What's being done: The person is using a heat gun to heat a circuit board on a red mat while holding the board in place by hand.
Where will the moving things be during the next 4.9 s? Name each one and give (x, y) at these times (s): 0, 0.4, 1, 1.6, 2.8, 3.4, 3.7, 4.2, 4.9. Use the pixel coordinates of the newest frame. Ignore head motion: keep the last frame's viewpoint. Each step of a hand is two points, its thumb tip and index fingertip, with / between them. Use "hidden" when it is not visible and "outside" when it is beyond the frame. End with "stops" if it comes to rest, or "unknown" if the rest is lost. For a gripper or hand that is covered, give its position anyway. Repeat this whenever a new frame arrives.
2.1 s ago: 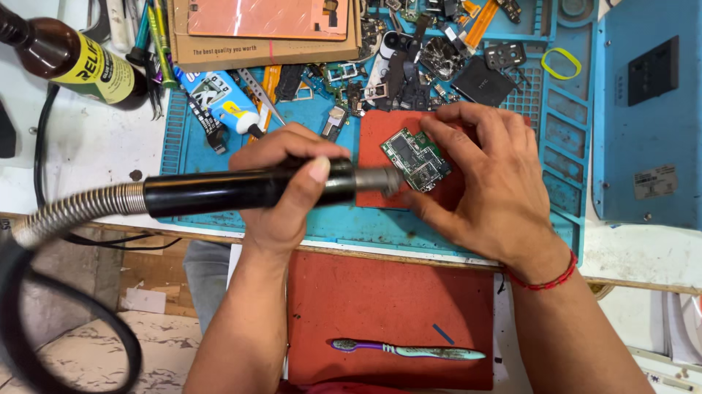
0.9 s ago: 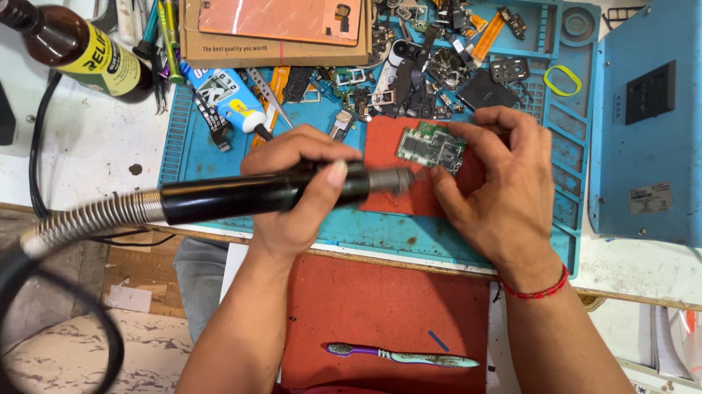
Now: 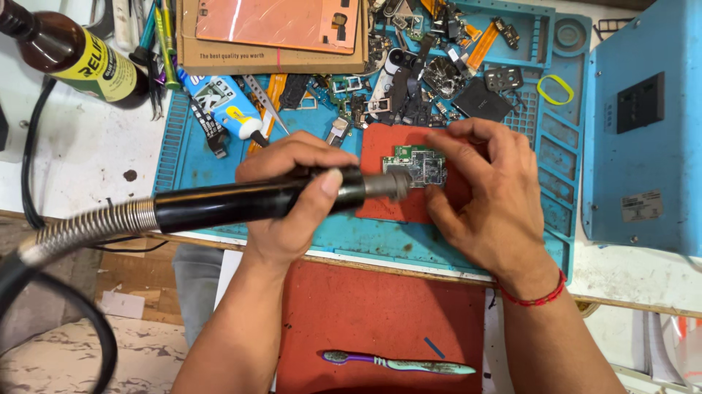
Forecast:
black heat gun with hose: (261, 199) (267, 197) (260, 198) (264, 206) (260, 200) (251, 192) (242, 191) (249, 185) (242, 187)
small green circuit board: (415, 169) (405, 172) (401, 172) (406, 164) (408, 169) (408, 172) (409, 173) (412, 172) (414, 161)
left hand: (334, 177)/(338, 163) (342, 177)/(345, 161) (331, 163)/(329, 148) (341, 173)/(338, 156) (328, 165)/(329, 162) (324, 156)/(327, 156) (316, 154)/(321, 156) (313, 145)/(316, 145) (306, 141)/(309, 140)
right hand: (435, 193)/(430, 140) (428, 195)/(430, 146) (435, 188)/(432, 149) (437, 187)/(434, 149) (399, 209)/(423, 147) (392, 217)/(429, 149) (392, 211)/(432, 150) (387, 211)/(432, 146) (424, 190)/(440, 144)

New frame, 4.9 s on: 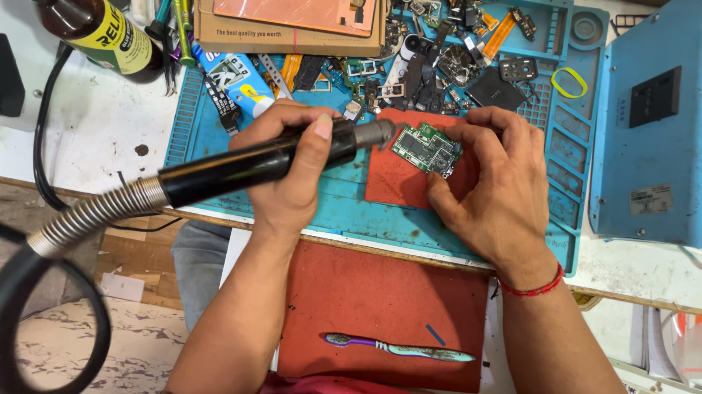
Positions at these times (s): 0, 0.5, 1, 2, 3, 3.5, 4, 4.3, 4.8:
black heat gun with hose: (260, 164) (258, 167) (258, 165) (268, 167) (273, 171) (275, 178) (281, 181) (280, 173) (268, 164)
small green circuit board: (427, 150) (428, 146) (425, 154) (413, 162) stops
left hand: (326, 122)/(327, 121) (323, 123)/(327, 121) (324, 127)/(328, 125) (334, 124)/(338, 117) (349, 139)/(347, 132) (346, 146)/(344, 133) (358, 154)/(356, 142) (348, 133)/(347, 122) (332, 133)/(341, 126)
right hand: (436, 179)/(454, 133) (461, 171)/(449, 122) (461, 175)/(449, 119) (448, 183)/(437, 130) (448, 180)/(439, 130) (442, 182)/(443, 132) (445, 178)/(442, 130) (447, 182)/(443, 131) (427, 321)/(428, 303)

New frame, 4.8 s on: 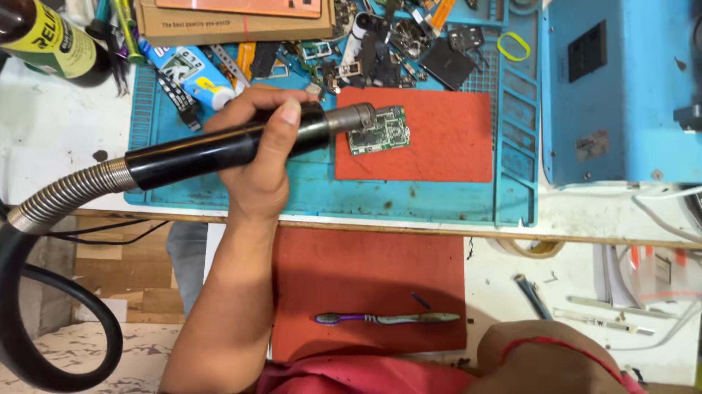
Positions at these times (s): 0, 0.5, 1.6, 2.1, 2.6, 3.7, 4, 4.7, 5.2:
black heat gun with hose: (230, 148) (239, 140) (247, 157) (231, 159) (243, 181) (234, 175) (235, 179) (238, 176) (244, 178)
small green circuit board: (380, 131) (380, 131) (388, 134) (384, 140) (394, 140) stops
left hand: (291, 109)/(300, 103) (301, 102)/(310, 97) (313, 124)/(314, 122) (298, 122)/(302, 121) (304, 158)/(311, 151) (295, 138)/(296, 130) (300, 140)/(301, 134) (300, 134)/(298, 121) (305, 145)/(306, 131)
right hand: (402, 278)/(401, 261) (394, 227)/(415, 214) (407, 159)/(408, 109) (407, 165)/(393, 112) (419, 158)/(404, 112) (417, 162)/(426, 109) stops

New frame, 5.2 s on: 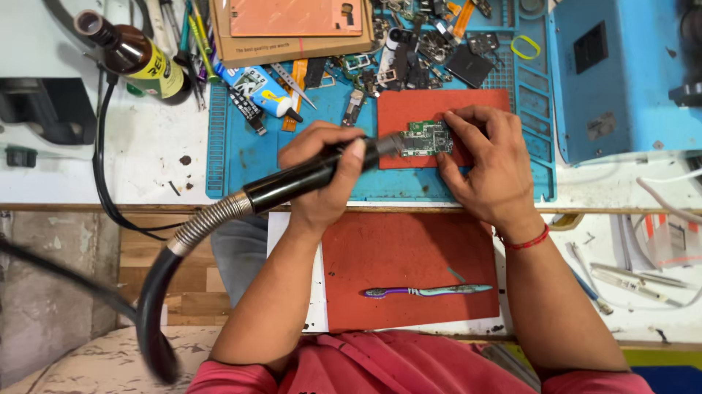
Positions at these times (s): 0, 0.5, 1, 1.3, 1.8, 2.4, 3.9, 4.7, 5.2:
black heat gun with hose: (311, 175) (321, 178) (329, 181) (319, 176) (327, 177) (314, 167) (316, 168) (312, 170) (320, 177)
small green circuit board: (426, 139) (421, 142) (419, 148) (417, 146) (413, 146) (414, 148) (419, 141) (425, 135) (431, 136)
left hand: (359, 146)/(356, 136) (374, 160)/(372, 147) (378, 161)/(377, 142) (371, 160)/(371, 146) (379, 163)/(378, 148) (360, 139)/(361, 127) (361, 138)/(359, 128) (358, 143)/(356, 133) (371, 161)/(370, 148)
right hand: (444, 157)/(448, 115) (441, 160)/(443, 117) (437, 167)/(438, 123) (437, 165)/(440, 121) (436, 163)/(437, 123) (439, 161)/(435, 124) (439, 160)/(438, 119) (440, 157)/(447, 119) (450, 155)/(446, 112)

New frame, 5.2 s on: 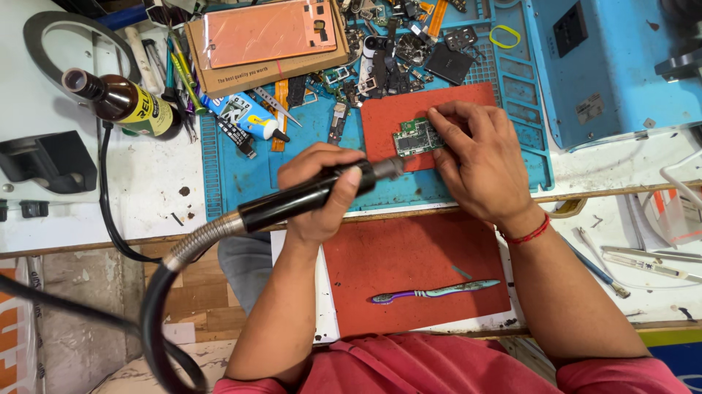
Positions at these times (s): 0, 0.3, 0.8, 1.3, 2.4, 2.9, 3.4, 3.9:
left hand: (356, 174)/(355, 160) (341, 165)/(343, 154) (337, 160)/(338, 149) (341, 156)/(339, 144) (359, 180)/(356, 164) (358, 176)/(355, 160) (352, 175)/(354, 158) (354, 171)/(353, 157)

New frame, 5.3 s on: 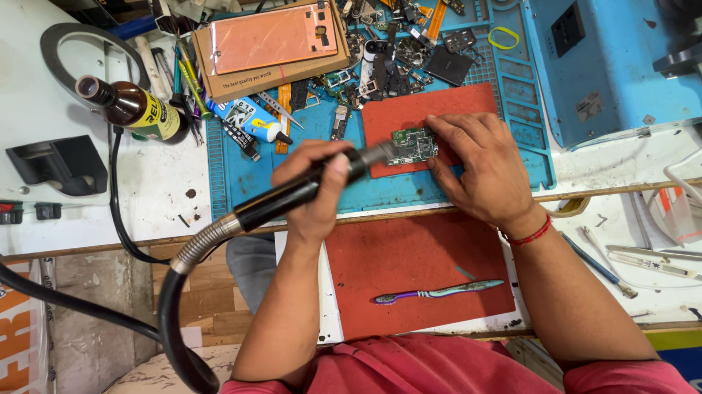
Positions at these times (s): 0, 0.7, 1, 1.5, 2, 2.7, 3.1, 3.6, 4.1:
black heat gun with hose: (301, 189) (304, 191) (301, 188) (305, 191) (293, 187) (283, 187) (292, 191) stops
small green circuit board: (411, 147) (411, 148) (410, 149) (411, 145) (412, 144) (406, 143) (410, 138) (416, 133) (413, 133)
left hand: (343, 161)/(344, 148) (344, 159)/(341, 145) (342, 158)/(343, 145) (346, 158)/(344, 146) (331, 150)/(336, 141) (333, 148)/(331, 143) (340, 164)/(342, 157) (342, 155)/(341, 151) (336, 156)/(337, 148)
right hand: (432, 162)/(430, 116) (431, 164)/(432, 116) (432, 164)/(430, 118) (432, 160)/(432, 116) (435, 161)/(430, 118) (433, 157)/(430, 124) (437, 153)/(433, 122) (450, 146)/(436, 115) (452, 139)/(424, 114)

